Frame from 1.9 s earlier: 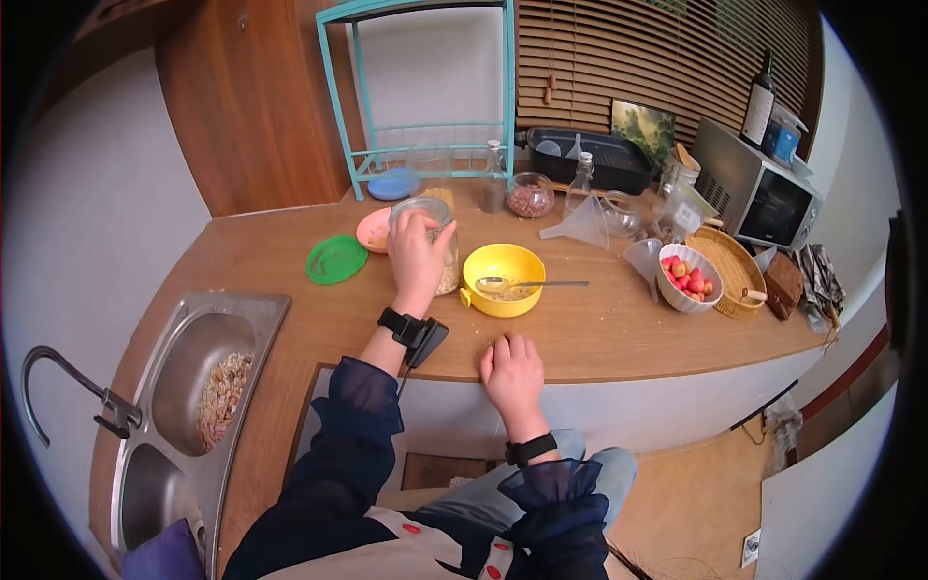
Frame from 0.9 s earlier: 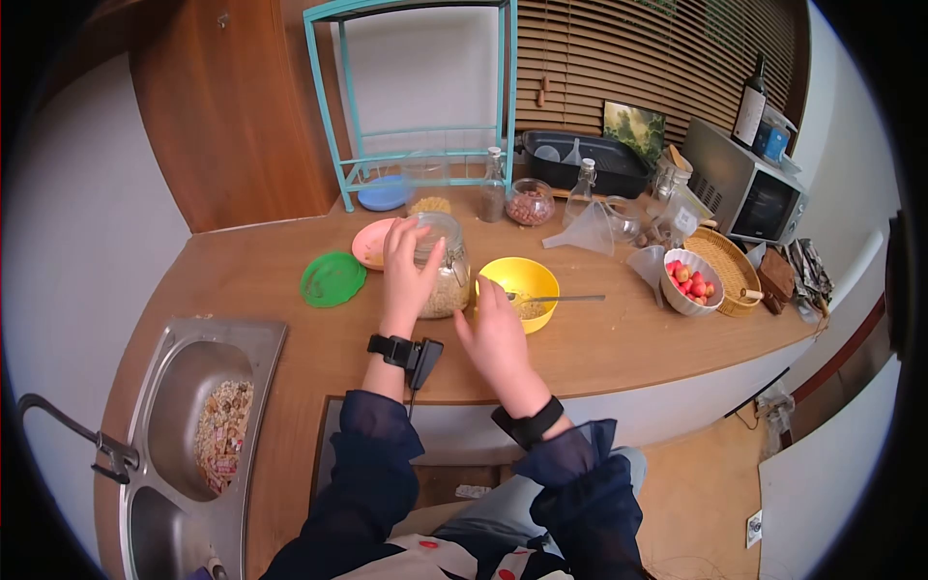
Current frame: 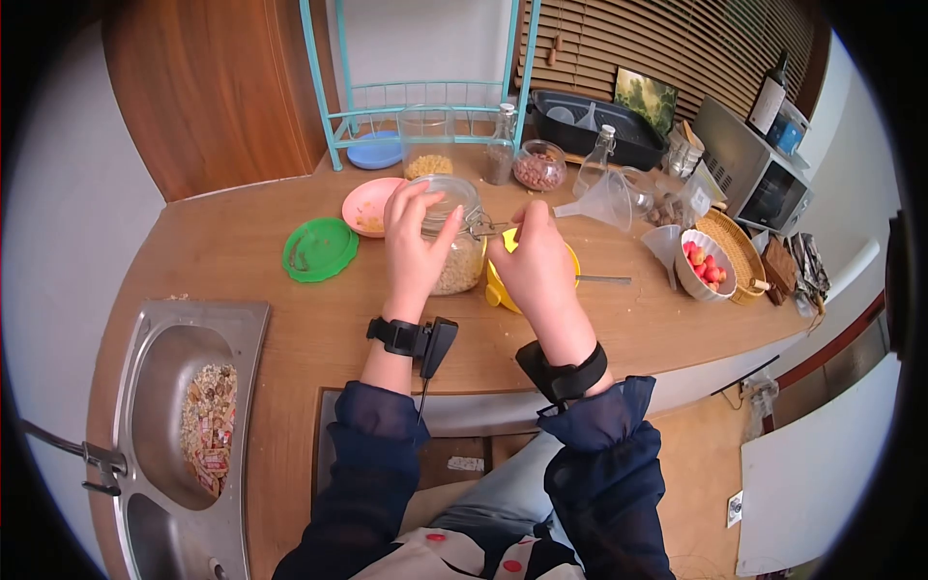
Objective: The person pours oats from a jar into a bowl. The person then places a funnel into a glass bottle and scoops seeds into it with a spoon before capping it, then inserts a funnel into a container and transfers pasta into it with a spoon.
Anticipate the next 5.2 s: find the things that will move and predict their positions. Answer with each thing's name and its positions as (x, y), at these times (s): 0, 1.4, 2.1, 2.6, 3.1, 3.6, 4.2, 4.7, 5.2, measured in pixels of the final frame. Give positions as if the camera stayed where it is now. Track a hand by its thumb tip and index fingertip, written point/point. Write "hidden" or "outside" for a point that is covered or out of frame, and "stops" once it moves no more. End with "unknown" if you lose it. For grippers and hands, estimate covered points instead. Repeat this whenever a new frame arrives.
glass jar with clip-top lid: (448, 241) (452, 246) (449, 244) (444, 243) (450, 244) (440, 238) (445, 248) (458, 242) (463, 255)
left hand: (457, 216)/(439, 201) (437, 205)/(411, 182) (400, 157)/(394, 155) (392, 162)/(402, 177) (396, 178)/(409, 184) (383, 194)/(424, 198) (391, 200)/(425, 205) (378, 219)/(439, 216) (399, 250)/(452, 246)
right hand: (502, 244)/(519, 228) (487, 389)/(504, 359) (472, 397)/(500, 359) (467, 398)/(498, 358) (466, 398)/(495, 360) (436, 268)/(446, 220) (443, 227)/(468, 232) (500, 215)/(514, 228) (508, 248)/(514, 245)

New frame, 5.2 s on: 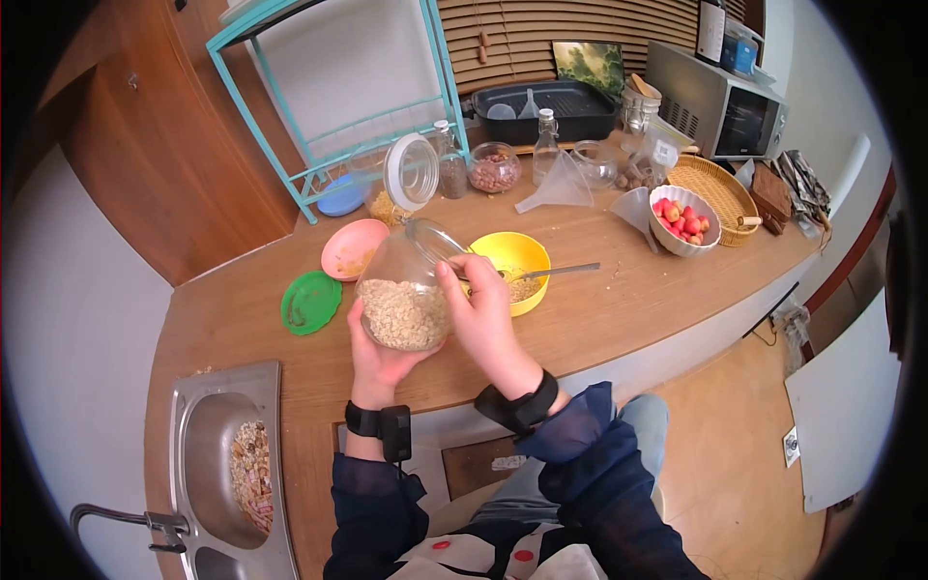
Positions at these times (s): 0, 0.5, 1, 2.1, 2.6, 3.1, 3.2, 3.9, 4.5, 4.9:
glass jar with clip-top lid: (410, 287) (414, 287) (420, 266) (450, 240) (464, 229) (468, 227) (470, 227) (485, 217) (489, 214) (495, 208)
left hand: (357, 296)/(408, 278) (365, 284)/(404, 274) (372, 260)/(401, 253) (418, 221)/(419, 204) (439, 208)/(422, 193) (449, 205)/(429, 187) (451, 205)/(430, 186) (470, 200)/(449, 169) (480, 199)/(458, 159) (498, 194)/(471, 146)
right hand: (442, 273)/(449, 268) (489, 199)/(487, 158) (509, 197)/(502, 169) (569, 228)/(565, 201) (579, 224)/(579, 205) (584, 231)/(584, 213) (585, 232)/(585, 214) (598, 233)/(597, 212) (599, 239)/(598, 214) (605, 239)/(602, 214)

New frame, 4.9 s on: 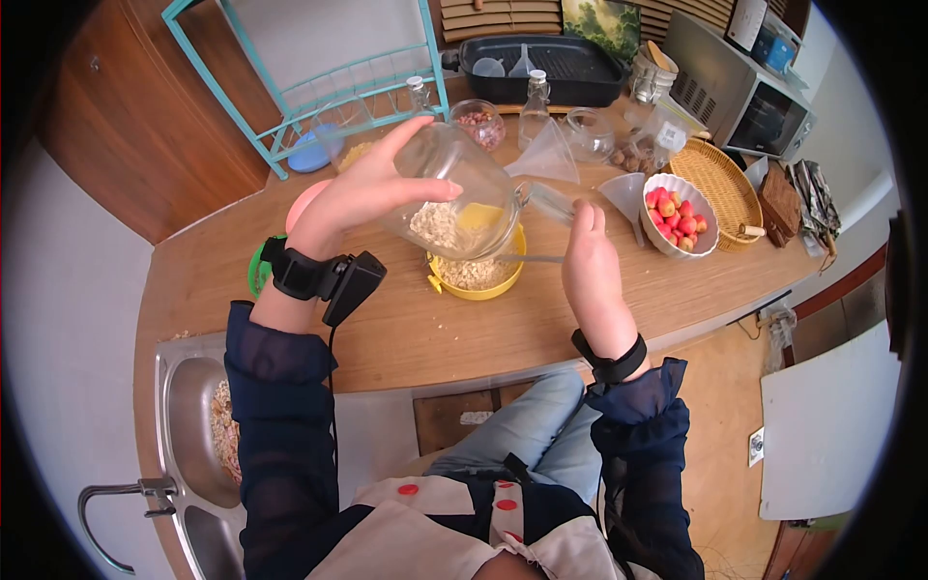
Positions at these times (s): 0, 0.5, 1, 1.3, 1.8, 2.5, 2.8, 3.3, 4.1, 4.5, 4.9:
glass jar with clip-top lid: (454, 196) (458, 197) (465, 194) (464, 195) (465, 193) (470, 196) (460, 206) (415, 203) (339, 282) (352, 290) (361, 285)
left hand: (449, 190)/(430, 123) (461, 207)/(441, 129) (468, 199)/(449, 121) (478, 215)/(457, 123) (470, 200)/(456, 118) (479, 223)/(464, 127) (467, 229)/(449, 136) (384, 193)/(371, 138) (300, 299)/(344, 266) (321, 310)/(370, 278) (334, 306)/(384, 281)
right hand: (581, 236)/(582, 208) (580, 241)/(581, 215) (583, 239)/(585, 216) (584, 239)/(585, 222) (581, 238)/(583, 225) (576, 237)/(579, 228) (572, 233)/(576, 226) (570, 196)/(569, 173) (354, 266)/(333, 223) (353, 286)/(340, 237) (355, 283)/(347, 215)

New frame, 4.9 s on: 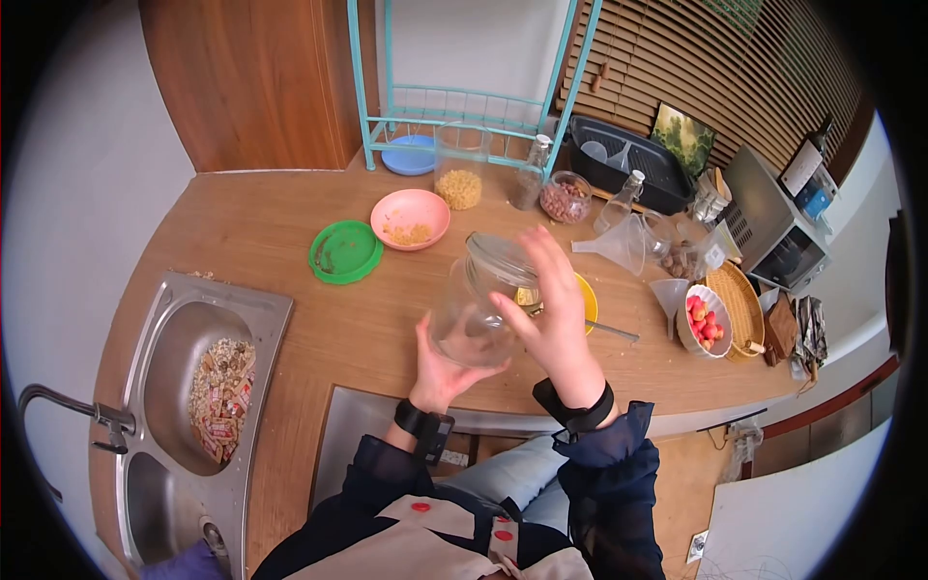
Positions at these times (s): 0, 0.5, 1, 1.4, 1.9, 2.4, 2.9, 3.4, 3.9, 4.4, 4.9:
glass jar with clip-top lid: (480, 302) (470, 277) (490, 232) (503, 216) (499, 203) (510, 203) (515, 203) (516, 199) (518, 198) stops
left hand: (426, 311)/(478, 305) (419, 274)/(462, 270) (457, 219)/(477, 218) (467, 200)/(478, 210) (469, 181)/(467, 182) (506, 176)/(510, 151) (516, 192)/(514, 171) (513, 190)/(515, 175) (513, 189)/(518, 173) (534, 199)/(525, 175) (537, 193)/(527, 178)
right hand: (497, 299)/(527, 241) (464, 304)/(514, 244) (487, 242)/(533, 207) (499, 221)/(546, 195) (496, 211)/(543, 182) (511, 228)/(545, 207) (515, 226)/(540, 218) (525, 211)/(541, 191) (527, 210)/(556, 177) (532, 209)/(554, 180) (547, 217)/(552, 185)

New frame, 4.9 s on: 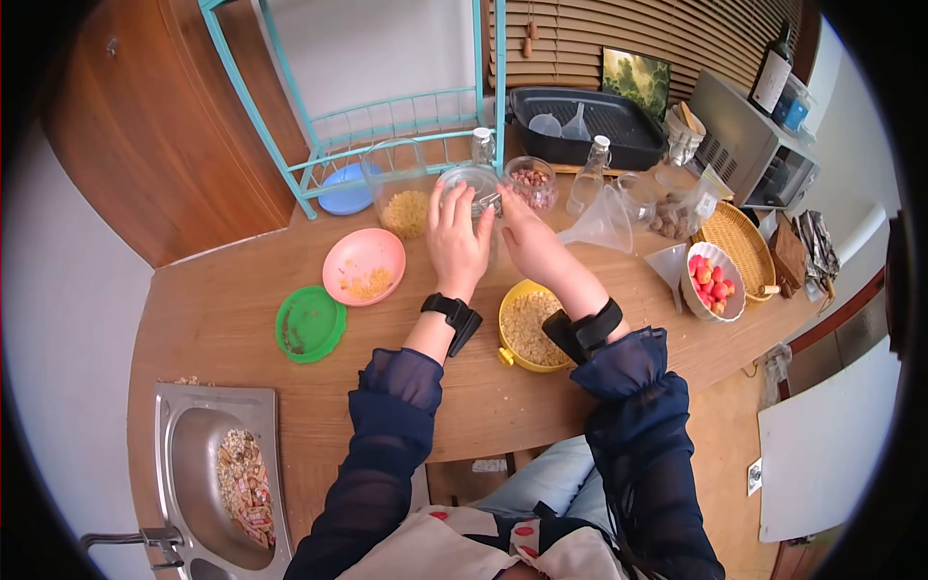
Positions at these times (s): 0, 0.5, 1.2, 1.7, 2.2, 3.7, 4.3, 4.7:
glass jar with clip-top lid: (473, 210) (473, 214) (471, 211) (472, 215) (470, 201) (486, 219) (468, 258) (448, 301)
yellow bowl: (538, 325) (538, 325) (538, 325) (538, 325) (538, 325) (538, 325) (554, 340) (577, 331)
left hand: (489, 206)/(473, 191) (482, 210)/(484, 183) (487, 228)/(487, 196) (490, 224)/(492, 196) (499, 212)/(493, 178) (491, 197)/(482, 172) (462, 238)/(450, 211) (441, 287)/(424, 256)
right hand: (508, 228)/(504, 188) (498, 225)/(503, 187) (494, 231)/(489, 212) (502, 235)/(492, 204) (536, 420)/(532, 377) (583, 393)/(582, 390) (554, 379)/(567, 365) (588, 369)/(602, 362)

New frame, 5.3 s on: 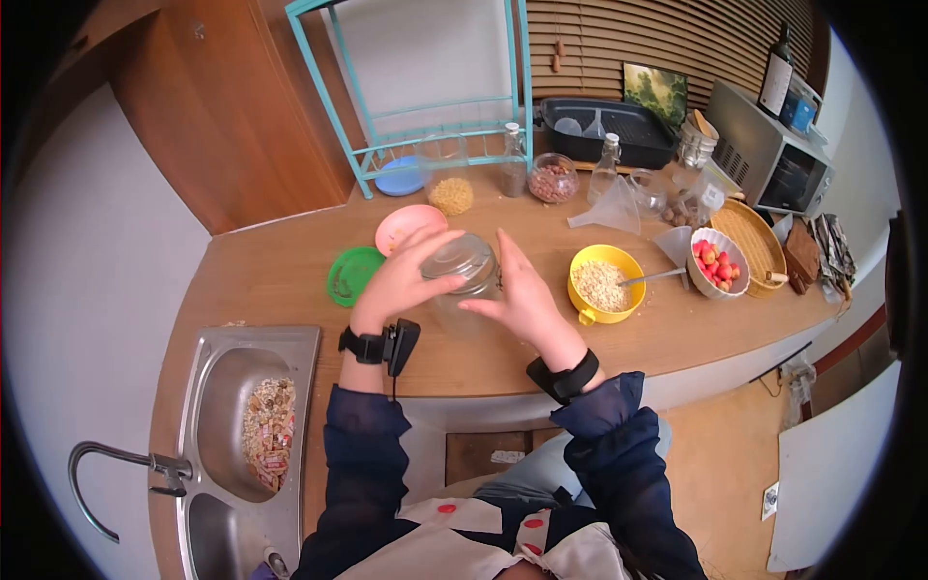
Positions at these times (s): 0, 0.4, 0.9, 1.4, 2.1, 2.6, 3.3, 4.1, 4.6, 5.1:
left hand: (457, 285)/(458, 234) (477, 286)/(473, 229) (485, 291)/(487, 239) (487, 277)/(486, 241) (483, 275)/(483, 238) (479, 278)/(498, 250) (477, 280)/(492, 261) stops
right hand: (466, 305)/(502, 234) (457, 298)/(495, 233) (466, 301)/(501, 234) (527, 274)/(511, 274) (497, 269)/(501, 242) (497, 269)/(502, 245) (497, 253)/(501, 253) (516, 251)/(511, 245) (526, 261)/(506, 258) (512, 276)/(495, 265)

